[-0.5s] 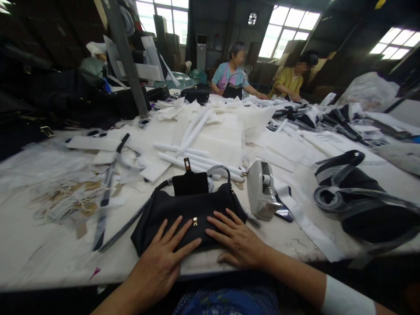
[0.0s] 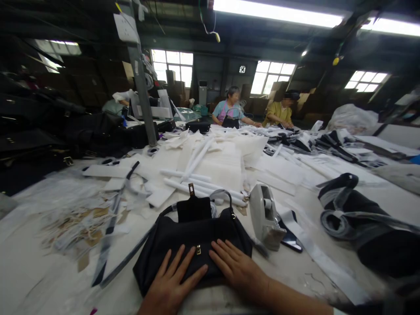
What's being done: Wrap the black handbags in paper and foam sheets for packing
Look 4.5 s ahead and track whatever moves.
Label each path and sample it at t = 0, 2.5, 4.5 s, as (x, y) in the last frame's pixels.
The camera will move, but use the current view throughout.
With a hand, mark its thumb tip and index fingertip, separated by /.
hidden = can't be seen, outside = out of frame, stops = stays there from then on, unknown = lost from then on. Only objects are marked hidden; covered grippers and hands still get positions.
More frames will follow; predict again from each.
white foam sheet: hidden (223, 153) (194, 248)
left hand: (186, 280)/(205, 268) (195, 258)/(197, 249) unknown
right hand: (220, 271)/(210, 254) (223, 181)/(209, 174) (209, 298)/(190, 258)

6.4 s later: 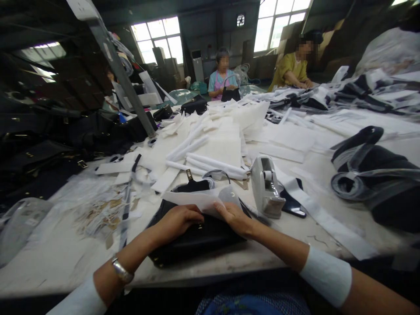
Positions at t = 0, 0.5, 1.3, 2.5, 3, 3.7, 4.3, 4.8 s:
black handbag with gold clasp: (198, 229) (197, 230) (196, 240) (195, 225) (196, 230) (198, 226) (197, 229) (199, 239)
white foam sheet: (202, 200) (203, 200) (191, 213) (195, 218) (197, 203) (204, 192) (205, 193) (194, 213)
left hand: (198, 219)/(205, 226) (192, 225)/(202, 215) (175, 251)/(192, 231) (189, 236)/(190, 217) (191, 228)/(196, 220) (199, 221)/(191, 213) (200, 223)/(201, 219) (186, 258)/(196, 239)
right hand: (215, 203)/(211, 217) (212, 210)/(202, 208) (207, 229)/(196, 213) (210, 247)/(195, 219) (215, 200)/(205, 199) (223, 195)/(208, 200) (219, 202)/(205, 201) (206, 240)/(192, 221)

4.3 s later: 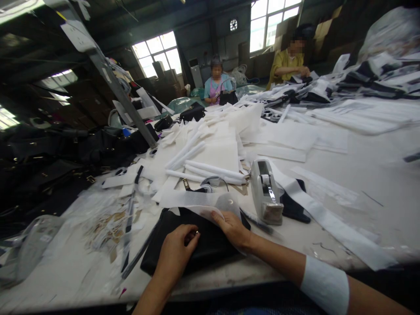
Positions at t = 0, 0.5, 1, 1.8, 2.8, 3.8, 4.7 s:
black handbag with gold clasp: (196, 240) (198, 250) (198, 238) stops
white foam sheet: (199, 203) (190, 224) (191, 233) stops
left hand: (196, 234)/(198, 229) (186, 271)/(194, 250) (179, 293)/(186, 273) (189, 250)/(190, 230) (188, 251)/(193, 238) (190, 249)/(195, 241) (189, 252)/(196, 244)
right hand: (212, 212)/(201, 210) (202, 252)/(188, 233) (205, 266)/(188, 256) (205, 244)/(195, 228) (204, 247)/(195, 240) (203, 245)/(192, 238) (204, 246)/(193, 242)

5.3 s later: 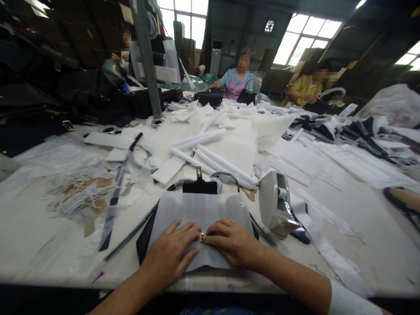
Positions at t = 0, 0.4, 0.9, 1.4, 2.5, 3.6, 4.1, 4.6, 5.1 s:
black handbag with gold clasp: (198, 232) (198, 232) (198, 232) (198, 232) (199, 218) (196, 218) (196, 222) (197, 228) (198, 231)
white foam sheet: (199, 229) (199, 230) (200, 232) (200, 224) (199, 216) (197, 218) (197, 225) (199, 231) (203, 237)
left hand: (194, 248)/(203, 233) (195, 252)/(201, 225) (181, 241)/(189, 224) (186, 227)/(186, 206) unknown
right hand: (216, 247)/(202, 242) (217, 245)/(200, 226) (216, 241)/(205, 219) (221, 216)/(215, 204) (217, 197)/(218, 204) (211, 204)/(215, 204) (210, 210)/(213, 206) (210, 210)/(214, 208) (211, 205)/(212, 204)

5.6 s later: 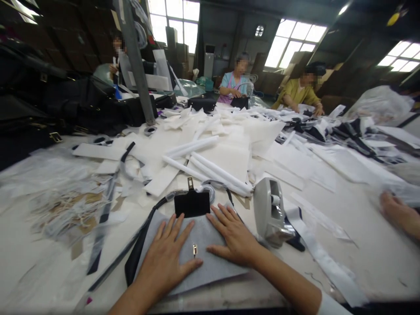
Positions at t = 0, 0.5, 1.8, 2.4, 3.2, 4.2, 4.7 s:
left hand: (199, 260)/(194, 221) (200, 260)/(193, 223) (191, 263)/(189, 249) (191, 276)/(200, 266) (194, 265)/(199, 263) (196, 239)/(203, 237) (202, 240)/(197, 236)
right hand: (208, 252)/(207, 216) (190, 196)/(192, 176) (202, 246)/(189, 250) (197, 253)/(191, 252) (195, 266)/(187, 228) (195, 266)/(194, 211) (195, 264)/(196, 207)

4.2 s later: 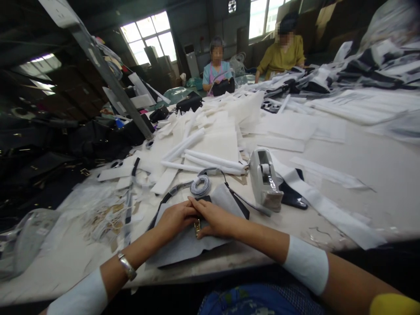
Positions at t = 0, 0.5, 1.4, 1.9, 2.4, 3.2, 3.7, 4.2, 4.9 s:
left hand: (196, 219)/(203, 217) (203, 219)/(199, 217) (199, 217)/(202, 220) (203, 221)/(201, 223) (198, 221)/(201, 220) (199, 221)/(201, 225) (192, 228)/(198, 225) (190, 227)/(197, 229) (194, 223)/(196, 224)
right hand: (199, 240)/(187, 196) (199, 239)/(190, 193) (199, 240)/(190, 194) (199, 240)/(192, 192) (199, 238)/(194, 193) (197, 237)/(192, 194) (198, 238)/(191, 206) stops

